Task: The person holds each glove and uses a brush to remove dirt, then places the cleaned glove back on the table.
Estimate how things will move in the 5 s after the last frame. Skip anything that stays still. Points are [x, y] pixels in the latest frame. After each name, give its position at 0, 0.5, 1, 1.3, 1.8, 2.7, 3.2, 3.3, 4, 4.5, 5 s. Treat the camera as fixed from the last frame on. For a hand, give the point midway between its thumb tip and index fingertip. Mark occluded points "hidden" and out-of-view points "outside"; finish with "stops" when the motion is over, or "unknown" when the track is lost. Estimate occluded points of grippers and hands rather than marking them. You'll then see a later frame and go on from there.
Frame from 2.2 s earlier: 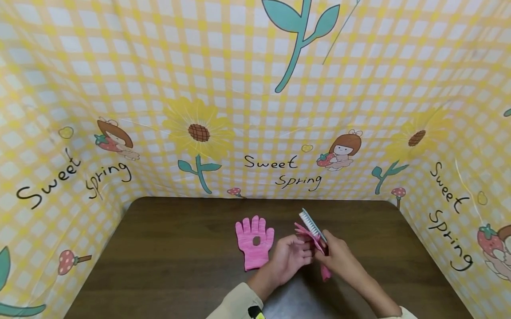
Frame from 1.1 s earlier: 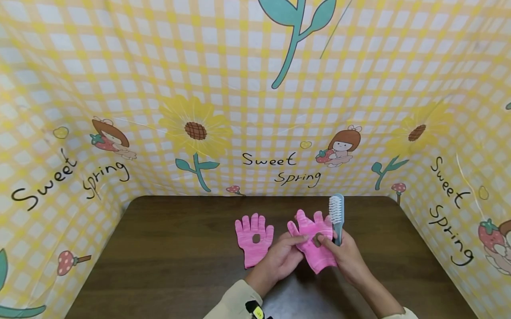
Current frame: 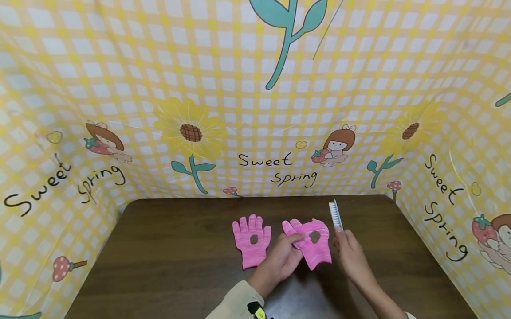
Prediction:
light blue scrub brush: [337, 225] [327, 241] [331, 238] [338, 238] [354, 238] [324, 231] [325, 230] [325, 229] [334, 229] [319, 234] [323, 231]
right hand: [327, 234] [323, 252] [328, 248] [334, 249] [346, 246] [320, 243] [320, 240] [320, 240] [328, 239] [314, 245] [320, 242]

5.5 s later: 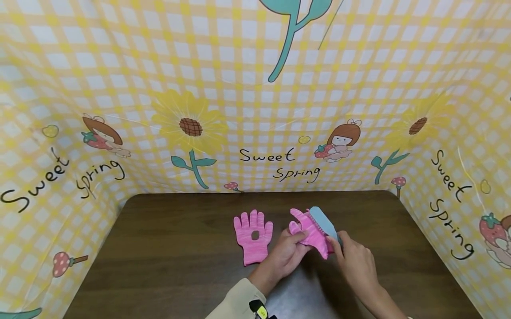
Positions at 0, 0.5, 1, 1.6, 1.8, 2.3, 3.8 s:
light blue scrub brush: [327, 227] [329, 228] [333, 226] [338, 224] [328, 227] [326, 229] [334, 228]

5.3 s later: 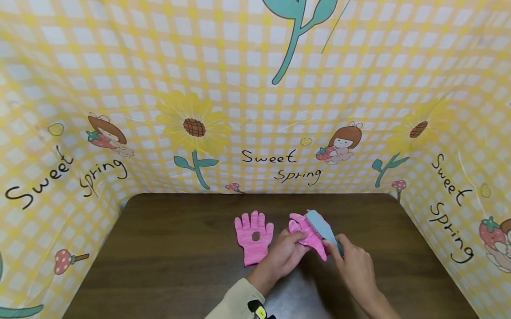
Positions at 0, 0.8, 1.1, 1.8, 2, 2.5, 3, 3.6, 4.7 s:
light blue scrub brush: [325, 231] [336, 229] [337, 228] [345, 227] [342, 226] [327, 231] [332, 228] [335, 228] [322, 234]
right hand: [320, 242] [329, 239] [330, 239] [338, 237] [335, 237] [321, 242] [326, 240] [329, 239] [317, 243]

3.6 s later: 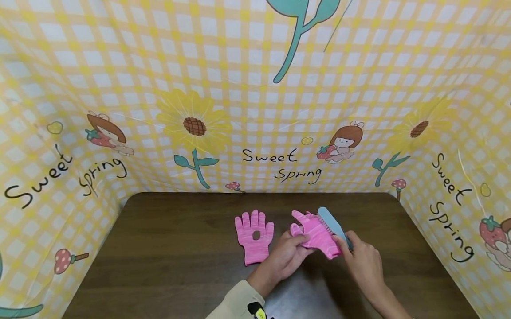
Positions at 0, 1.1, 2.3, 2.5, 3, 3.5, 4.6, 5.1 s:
light blue scrub brush: [335, 228] [322, 233] [336, 228] [338, 228] [345, 226] [324, 232] [334, 228] [336, 228]
right hand: [329, 238] [317, 242] [330, 238] [332, 237] [338, 235] [319, 244] [329, 238] [331, 237]

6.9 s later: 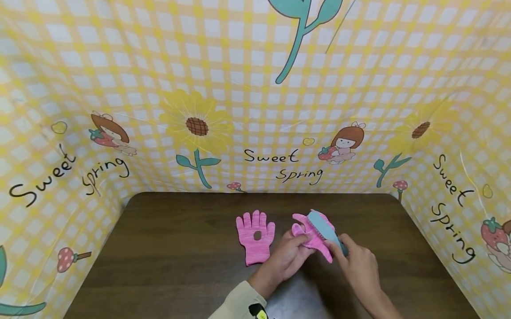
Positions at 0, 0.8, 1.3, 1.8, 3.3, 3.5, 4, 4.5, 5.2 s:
light blue scrub brush: [328, 232] [335, 230] [339, 228] [340, 229] [323, 238] [326, 236] [331, 232] [336, 230] [338, 229]
right hand: [322, 243] [329, 240] [332, 237] [332, 238] [320, 248] [320, 246] [326, 242] [329, 240] [331, 237]

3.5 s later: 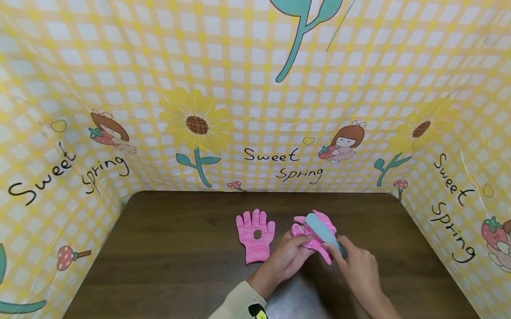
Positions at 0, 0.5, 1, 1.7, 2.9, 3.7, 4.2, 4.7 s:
light blue scrub brush: [326, 235] [331, 231] [336, 229] [338, 228] [343, 228] [327, 231] [333, 230] [336, 227]
right hand: [320, 245] [326, 241] [329, 240] [331, 237] [335, 237] [322, 243] [327, 240] [329, 238]

